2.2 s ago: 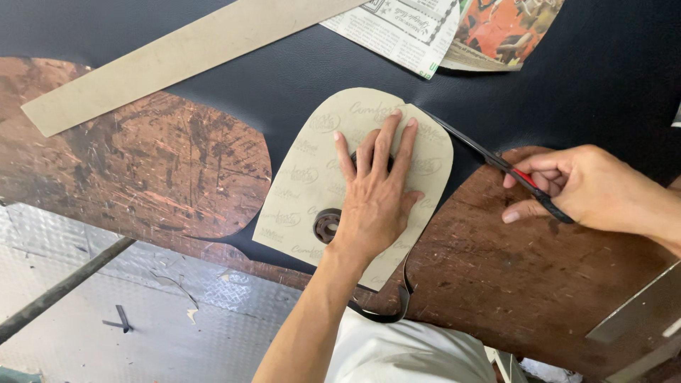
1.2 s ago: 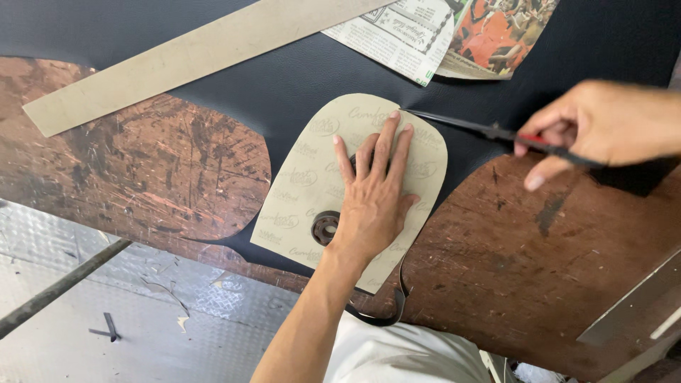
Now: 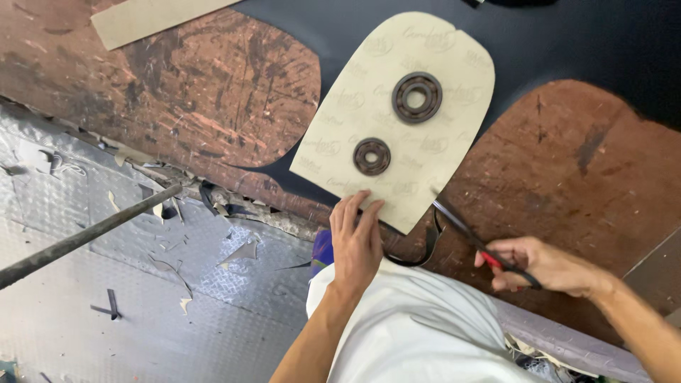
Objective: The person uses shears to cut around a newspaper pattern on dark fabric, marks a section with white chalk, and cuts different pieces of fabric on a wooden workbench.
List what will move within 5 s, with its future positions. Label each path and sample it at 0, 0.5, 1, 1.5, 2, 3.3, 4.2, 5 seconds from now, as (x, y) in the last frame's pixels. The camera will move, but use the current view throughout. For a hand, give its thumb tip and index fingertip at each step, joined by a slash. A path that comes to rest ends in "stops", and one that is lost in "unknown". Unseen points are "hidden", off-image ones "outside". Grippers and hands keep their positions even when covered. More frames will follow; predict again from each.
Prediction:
shears with red and black handles: (479, 247) (450, 255) (449, 252) (449, 253) (441, 251) (416, 240) (399, 231) (378, 226)
dark fabric offcut strip: hidden hidden hidden hidden hidden (292, 183) (281, 176) (277, 181)
left hand: (375, 220)/(381, 201) (374, 228)/(376, 218) (372, 227)/(374, 218) (371, 228)/(374, 219) (372, 228)/(363, 209) (324, 208)/(319, 191) (336, 216)/(316, 183) (311, 208)/(302, 180)
right hand: (492, 283)/(479, 263) (463, 304)/(467, 281) (461, 302)/(466, 279) (463, 301)/(468, 280) (452, 299)/(458, 278) (425, 288)/(435, 270) (407, 274)/(415, 256) (388, 267)/(396, 252)

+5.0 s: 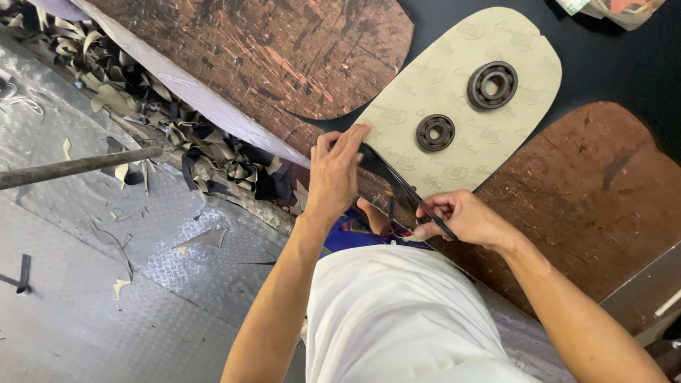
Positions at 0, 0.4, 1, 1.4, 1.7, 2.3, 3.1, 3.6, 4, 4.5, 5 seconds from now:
shears with red and black handles: (413, 196) (411, 193) (408, 187) (389, 209) (348, 209) (288, 178) (285, 176) (291, 167) (300, 152) (304, 134) (310, 121)
dark fabric offcut strip: (338, 126) (343, 131) (354, 143) (365, 138) (351, 127) (317, 125) (312, 127) (310, 125) (307, 127) (291, 120) (284, 103)
left hand: (360, 161)/(367, 128) (352, 155)/(360, 109) (358, 162)/(363, 107) (360, 151)/(375, 122) (338, 144)/(361, 139) (310, 117)/(321, 113) (306, 121)/(312, 121) (299, 119)/(307, 121) (291, 120)/(299, 123) (278, 109)/(286, 112) (260, 95)/(270, 99)
right hand: (418, 234)/(424, 223) (415, 229)/(420, 218) (410, 222)/(414, 210) (383, 231)/(392, 224) (323, 238)/(335, 235) (247, 189)/(259, 190) (244, 182)/(257, 186) (249, 172)/(264, 176) (258, 155)/(273, 160) (261, 133)/(275, 136) (268, 116)/(281, 123)

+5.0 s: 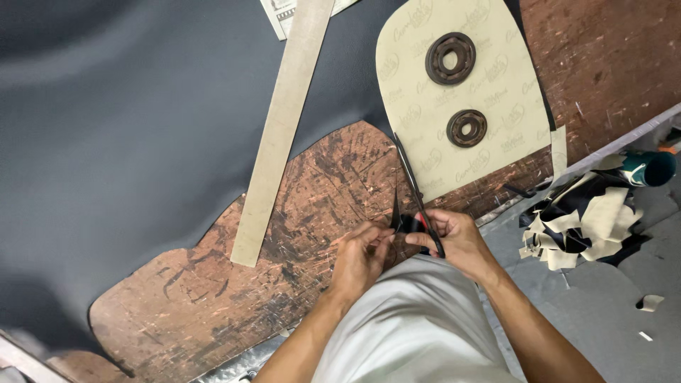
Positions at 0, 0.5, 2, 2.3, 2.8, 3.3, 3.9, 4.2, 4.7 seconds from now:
shears with red and black handles: (417, 199) (404, 186) (358, 116) (346, 105) (331, 85) (319, 65) (304, 25) (289, 5) outside
dark fabric offcut strip: (400, 221) (379, 233) (271, 173) (237, 151) (224, 148) (219, 155) (216, 155) (210, 161) (211, 178)
left hand: (389, 242)/(394, 234) (361, 244)/(366, 237) (217, 183)/(219, 175) (188, 155)/(187, 148) (176, 140)/(176, 134) (178, 149)/(179, 143) (175, 151)/(175, 146) (169, 158)/(170, 154) (172, 178)/(171, 174)
right hand: (408, 239)/(410, 225) (394, 223)/(397, 212) (334, 148)/(342, 141) (319, 134)/(329, 129) (300, 108)/(307, 110) (294, 83)/(296, 90) (287, 29)/(285, 51) (271, 9)/(265, 28) outside/(260, 12)

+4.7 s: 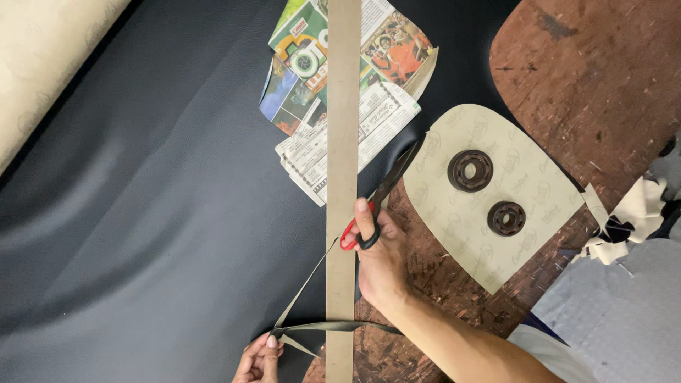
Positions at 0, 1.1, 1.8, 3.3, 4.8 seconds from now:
shears with red and black handles: (376, 202) (439, 227) (530, 219) outside outside
dark fabric offcut strip: (303, 327) (298, 329) (510, 263) (589, 171) hidden
large metal ball bearing: (470, 170) (470, 170) (470, 170) (470, 170) (505, 173)
left hand: (272, 340)/(269, 335) (268, 354)/(265, 350) (504, 292)/(501, 289) (587, 201)/(580, 200) (485, 159)/(455, 158)
right hand: (364, 205)/(356, 221) (384, 259)/(386, 259) (525, 219)/(498, 198) outside (535, 106)/(523, 83)

